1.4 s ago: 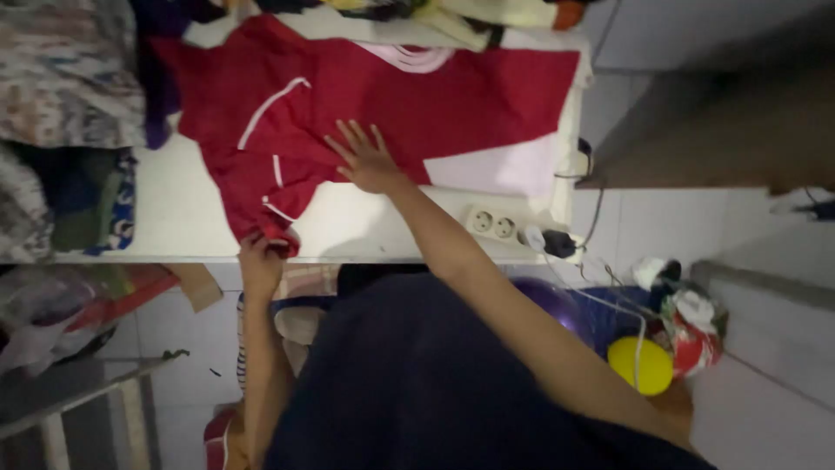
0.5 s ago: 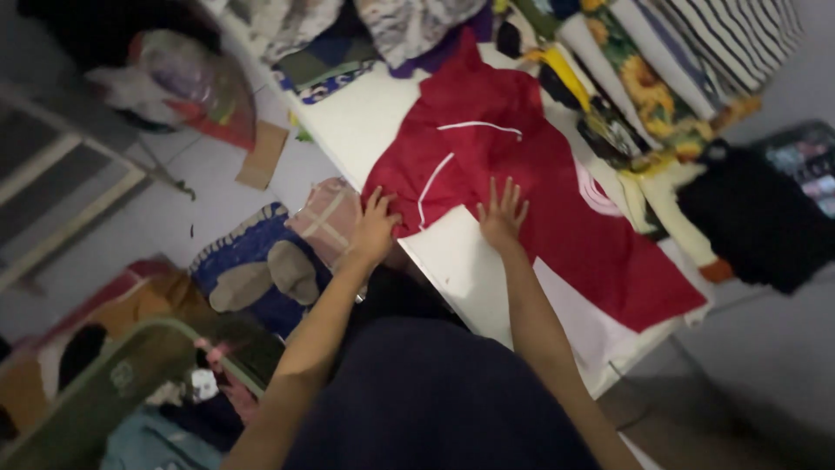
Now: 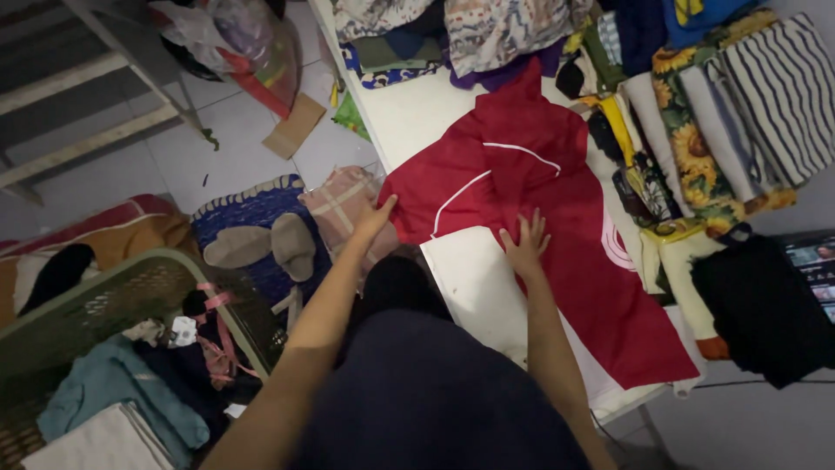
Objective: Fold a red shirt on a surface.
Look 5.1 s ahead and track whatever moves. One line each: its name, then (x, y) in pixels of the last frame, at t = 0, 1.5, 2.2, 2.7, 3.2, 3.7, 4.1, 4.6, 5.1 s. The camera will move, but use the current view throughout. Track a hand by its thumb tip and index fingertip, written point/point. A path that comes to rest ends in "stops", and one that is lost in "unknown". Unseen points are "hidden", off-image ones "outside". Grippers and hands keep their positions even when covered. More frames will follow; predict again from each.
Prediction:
red jersey shirt with white lettering: (545, 215) (532, 209) (520, 209) (528, 196) (529, 200) (532, 200) (529, 200) (528, 205) (525, 208)
left hand: (397, 191)/(381, 187) (354, 190)/(343, 187) (325, 156)/(360, 154) (388, 169)/(355, 147) (384, 160)/(351, 126) (384, 180)/(388, 171) (377, 181)/(386, 166) (380, 195)/(378, 185) (384, 181)/(391, 189)
right hand: (499, 231)/(519, 210) (543, 153)/(555, 159) (384, 215)/(377, 190) (471, 225)/(482, 201) (486, 227)/(493, 221) (492, 229)/(495, 226) (515, 224)/(516, 223) (492, 238)/(495, 235) (491, 242)/(494, 238)

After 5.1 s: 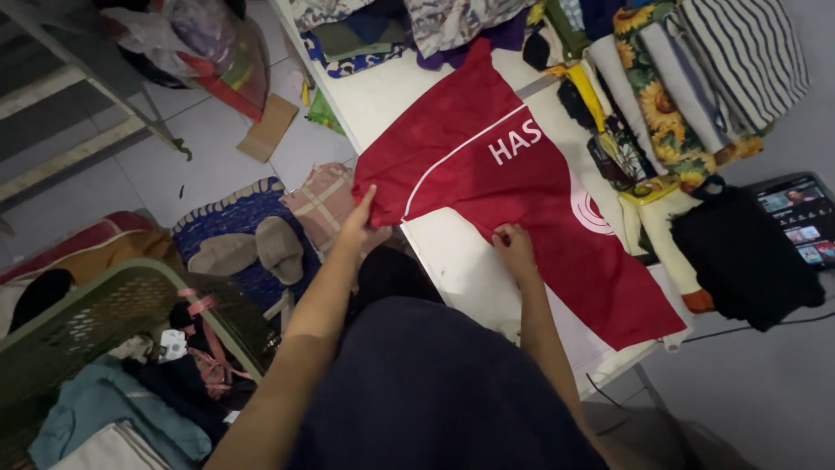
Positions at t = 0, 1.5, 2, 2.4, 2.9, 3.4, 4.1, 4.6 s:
red jersey shirt with white lettering: (524, 198) (545, 214) (552, 203) (549, 203) (558, 197) (561, 188) (543, 190) (550, 190)
left hand: (379, 184)/(387, 192) (390, 167)/(362, 153) (533, 116)/(552, 100) (515, 105)/(524, 90) (514, 65)/(527, 46) (568, 251)/(588, 223) (541, 260)/(566, 257) (540, 266)/(563, 251)
right hand: (494, 236)/(496, 231) (674, 315)/(691, 328) (691, 305)/(694, 313) (709, 319)/(705, 326) (716, 308)/(723, 308) (643, 317)/(672, 338) (608, 353)/(613, 357) (598, 351)/(645, 357)

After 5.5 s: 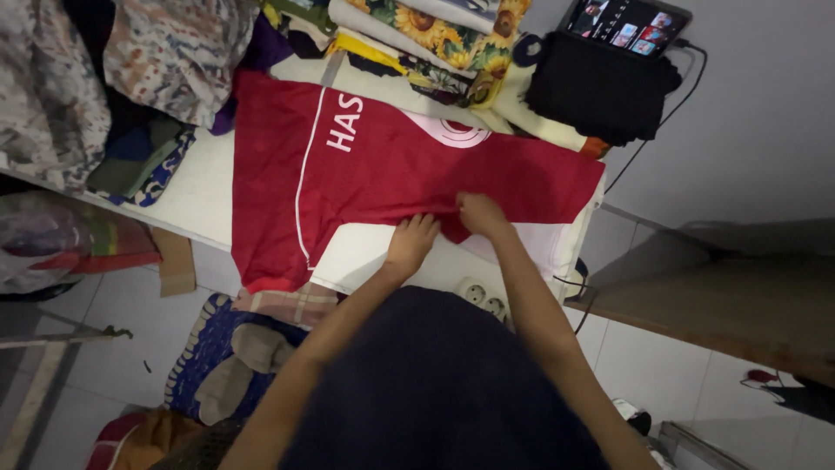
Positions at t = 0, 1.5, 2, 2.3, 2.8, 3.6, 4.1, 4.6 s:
red jersey shirt with white lettering: (402, 172) (399, 175) (381, 180) (375, 187) (361, 187) (343, 208) (365, 218) (382, 205)
left hand: (429, 237)/(434, 222) (384, 231)/(389, 215) (312, 238)/(286, 227) (211, 278)/(207, 281) (228, 281)/(232, 274) (169, 283)/(195, 282) (235, 213)/(198, 220) (227, 213)/(216, 205)
right hand: (464, 212)/(460, 206) (470, 243)/(470, 240) (437, 236)/(440, 229) (299, 241)/(285, 210) (277, 307)/(237, 274) (251, 312)/(230, 300) (284, 331)/(263, 337) (273, 197)/(270, 184)

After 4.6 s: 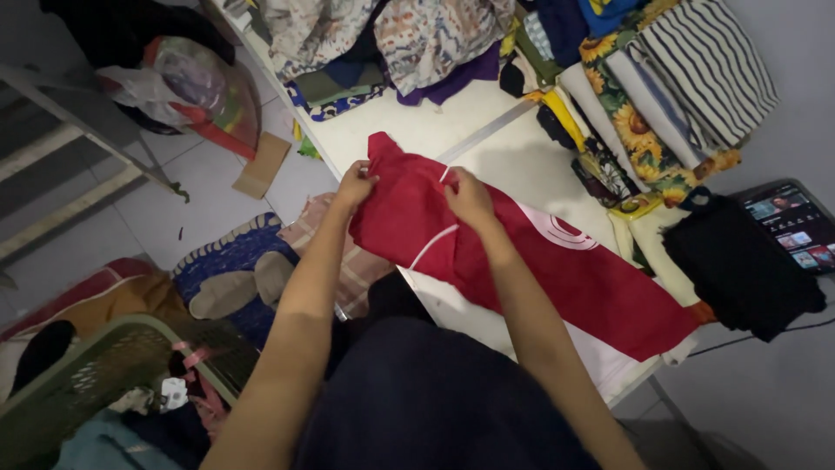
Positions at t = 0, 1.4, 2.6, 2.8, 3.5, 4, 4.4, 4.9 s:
red jersey shirt with white lettering: (511, 255) (516, 247) (517, 250) (516, 251) (514, 244) (520, 238) stops
left hand: (381, 175)/(375, 162) (420, 166)/(410, 146) (414, 171)/(415, 157) (404, 157)/(405, 148) (395, 150)/(395, 168) (410, 163)/(403, 156) (415, 160)/(415, 163) (404, 153)/(404, 155)
right hand: (441, 192)/(442, 179) (446, 201)/(461, 185) (429, 171)/(424, 152) (422, 173)/(422, 164) (411, 178)/(412, 173) (404, 181)/(419, 166) (418, 173)/(436, 157) (414, 178)/(423, 171)

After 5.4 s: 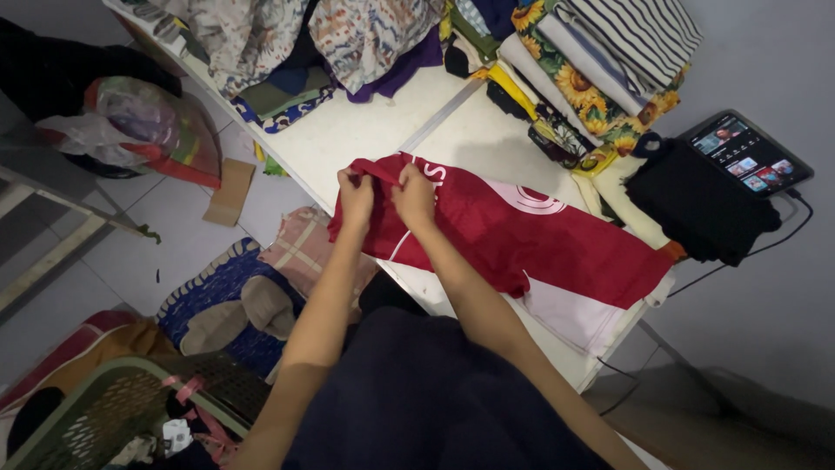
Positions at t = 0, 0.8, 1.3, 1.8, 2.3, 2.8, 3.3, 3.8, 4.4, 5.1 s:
left hand: (366, 175)/(358, 171) (373, 173)/(373, 164) (367, 160)/(355, 153) (369, 173)/(365, 165) (369, 171)/(362, 164) (312, 149)/(307, 148) (353, 175)/(341, 171) (351, 165)/(343, 172) (355, 166)/(340, 170) (363, 171)/(346, 183)
right hand: (394, 186)/(402, 182) (409, 176)/(403, 166) (405, 166)/(401, 156) (396, 168)/(386, 161) (386, 172)/(378, 164) (381, 217)/(380, 186) (383, 261)/(376, 230) (420, 220)/(453, 199) (413, 232)/(411, 215) (412, 323)/(389, 316)

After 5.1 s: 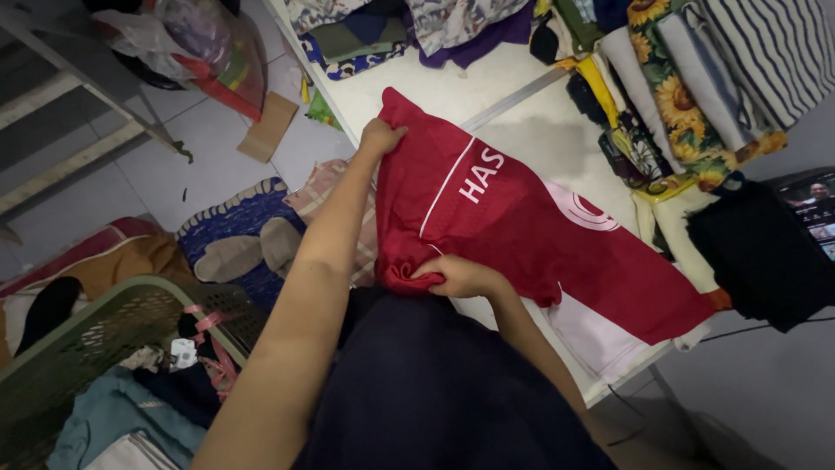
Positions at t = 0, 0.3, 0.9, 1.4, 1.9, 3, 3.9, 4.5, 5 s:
red jersey shirt with white lettering: (522, 235) (518, 232) (520, 233) (517, 228) (505, 229) (465, 222) (411, 198) (425, 181) (486, 182)
left hand: (409, 129)/(390, 138) (392, 122)/(384, 115) (390, 156)/(395, 157) (404, 180)/(394, 167) (383, 169)/(359, 155) (329, 182)/(325, 179) (257, 135)/(259, 130) (308, 111)/(299, 107) (517, 238)/(527, 198)
right hand: (432, 292)/(410, 280) (432, 303)/(410, 293) (452, 214)/(445, 196) (466, 176)/(482, 153) (491, 173)/(505, 153) (488, 217)/(518, 184) (468, 203)/(500, 182) (384, 158)/(415, 115) (520, 176)/(510, 178)

